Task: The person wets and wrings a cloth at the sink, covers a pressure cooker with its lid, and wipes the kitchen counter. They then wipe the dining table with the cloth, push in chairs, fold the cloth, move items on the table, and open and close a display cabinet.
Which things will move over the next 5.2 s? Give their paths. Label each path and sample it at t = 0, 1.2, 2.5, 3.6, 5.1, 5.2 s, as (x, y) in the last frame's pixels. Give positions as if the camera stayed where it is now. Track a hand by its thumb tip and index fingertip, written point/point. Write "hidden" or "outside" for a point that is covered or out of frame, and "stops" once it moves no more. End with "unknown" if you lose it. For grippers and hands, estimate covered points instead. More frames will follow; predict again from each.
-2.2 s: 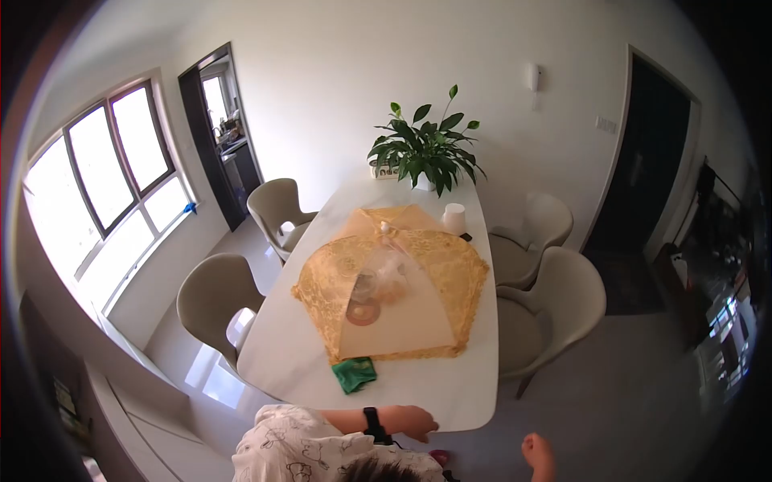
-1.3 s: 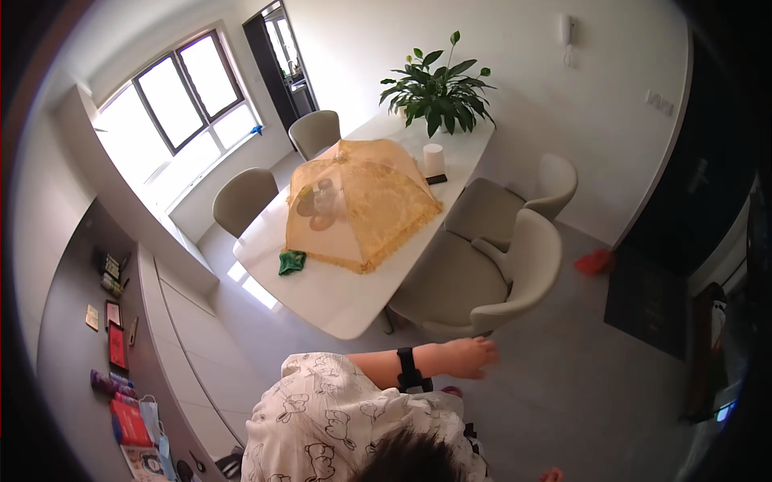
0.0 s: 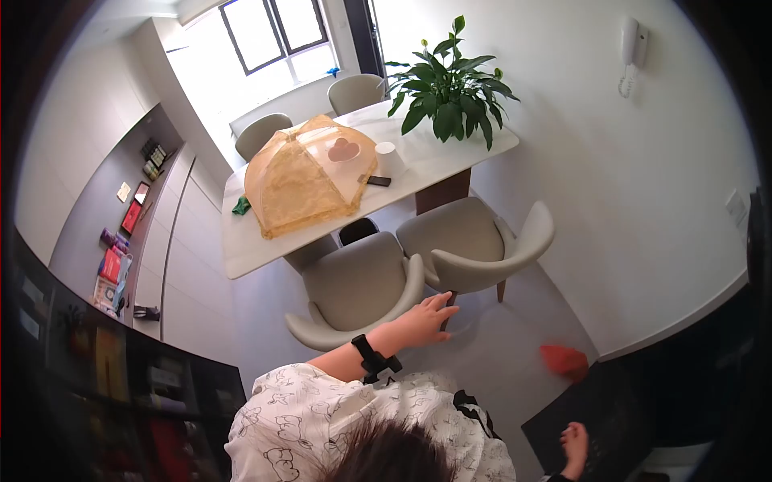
potted green leafy plant: (451, 94) (451, 94) (446, 100) (453, 117) (427, 99) (427, 99)
left hand: (446, 335)/(455, 305) (538, 259)/(524, 247) (535, 249)/(523, 238) (534, 247)/(521, 238) (593, 302)/(581, 315) (603, 322)/(596, 337)
right hand: (568, 429)/(568, 425) (536, 138)/(529, 144) (465, 108)/(460, 111) (468, 112)/(464, 116) (542, 225)/(532, 226) (550, 238)/(534, 234)

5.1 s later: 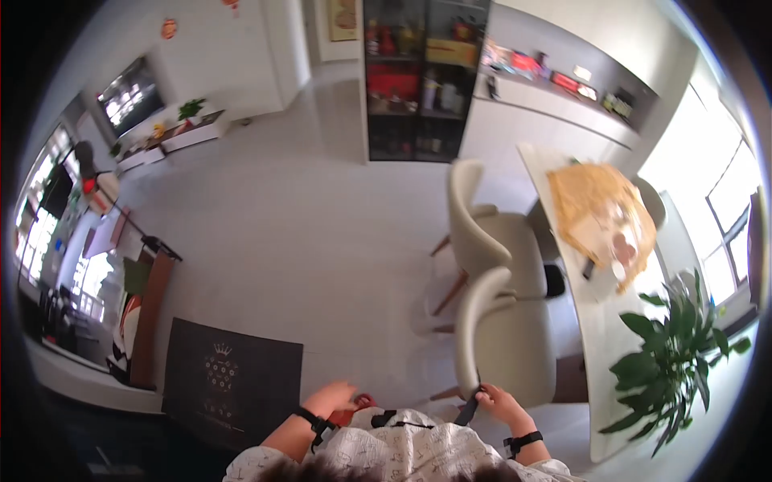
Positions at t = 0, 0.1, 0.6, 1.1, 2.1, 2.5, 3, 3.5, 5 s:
black-framed glass cabinet door: (393, 78) (393, 78) (393, 78) (393, 78) (393, 78) (393, 78) (379, 38) (368, 44) (332, 55)
black-framed glass cabinet door: (449, 82) (449, 82) (449, 82) (449, 82) (449, 82) (449, 82) (449, 82) (449, 82) (457, 44)
left hand: (360, 409)/(358, 390) (329, 408)/(321, 395) (329, 351)/(329, 343) (308, 236)/(306, 232) (350, 117)/(350, 116) (381, 90)/(381, 89) (425, 35)/(423, 27) (429, 37)/(424, 33) (405, 46)/(399, 44)
right hand: (486, 391)/(491, 387) (466, 389)/(481, 381) (383, 324)/(388, 316) (396, 187)/(398, 182) (412, 107)/(415, 111) (436, 98)/(438, 100) (429, 77)/(429, 80) (434, 86)/(434, 89) (426, 41)/(428, 38)

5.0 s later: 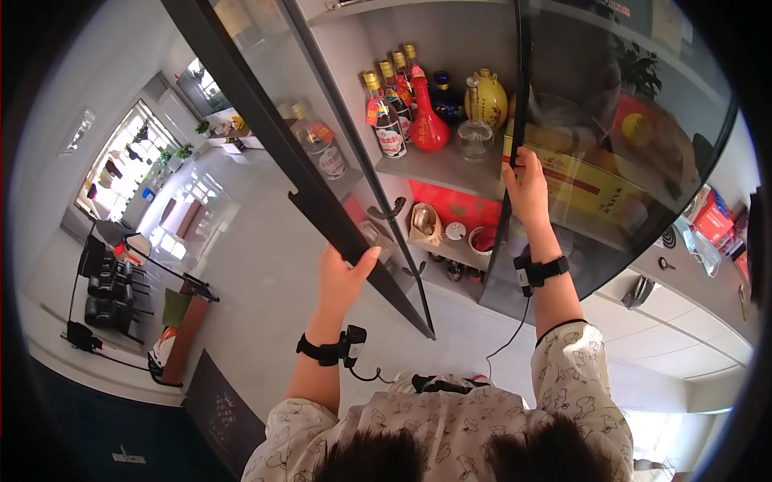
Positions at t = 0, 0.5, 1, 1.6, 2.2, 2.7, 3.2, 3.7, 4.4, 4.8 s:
black-framed glass cabinet door: (316, 151) (294, 165) (262, 133) (260, 128) (257, 133) (251, 136) (257, 151) (255, 155) (248, 101) (238, 94)
black-framed glass cabinet door: (609, 163) (621, 168) (672, 232) (699, 311) (693, 313) hidden hidden hidden hidden hidden
left hand: (376, 251)/(361, 236) (279, 249)/(267, 239) (258, 238)/(257, 236) (252, 240)/(256, 240) (251, 238)/(252, 236) (249, 236)/(255, 240) (250, 238)/(256, 244) (250, 240)/(254, 243) (254, 239)/(247, 233) (256, 239)/(251, 234)
right hand: (506, 167)/(519, 151) (498, 203)/(519, 195) (528, 300)/(560, 288) (644, 432)/(645, 402) (666, 436)/(662, 416) (637, 259)/(644, 243) (512, 154)/(516, 117) (517, 153)/(515, 122) (580, 182)/(589, 155) (637, 109)/(640, 93)

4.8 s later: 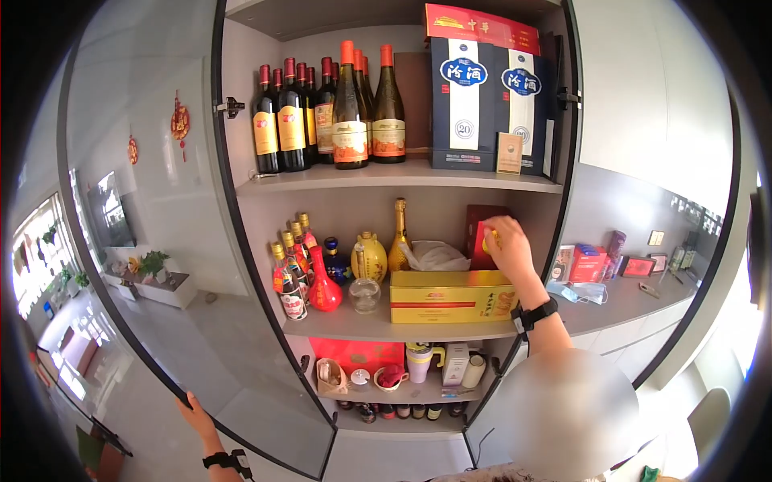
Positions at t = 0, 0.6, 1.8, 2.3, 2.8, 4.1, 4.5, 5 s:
black-framed glass cabinet door: (157, 241) (160, 249) (171, 253) (179, 256) (182, 262) (192, 298) (197, 318) (222, 332)
black-framed glass cabinet door: (645, 235) (645, 235) (645, 235) (645, 235) (645, 235) (579, 315) (497, 302) (471, 269)
left hand: (188, 393)/(180, 388) (187, 393)/(177, 392) (189, 393)/(179, 390) (191, 393)/(179, 391) (192, 394)/(182, 387) (203, 399)/(197, 394) (206, 400)/(202, 397) (252, 419)/(240, 414)
right hand: (486, 236)/(487, 223) (525, 184)/(538, 167) (538, 154)/(563, 138) (535, 166)/(559, 139) (536, 218)/(547, 178) (608, 377)/(621, 355) (477, 339)/(488, 323) (412, 291)/(424, 287)

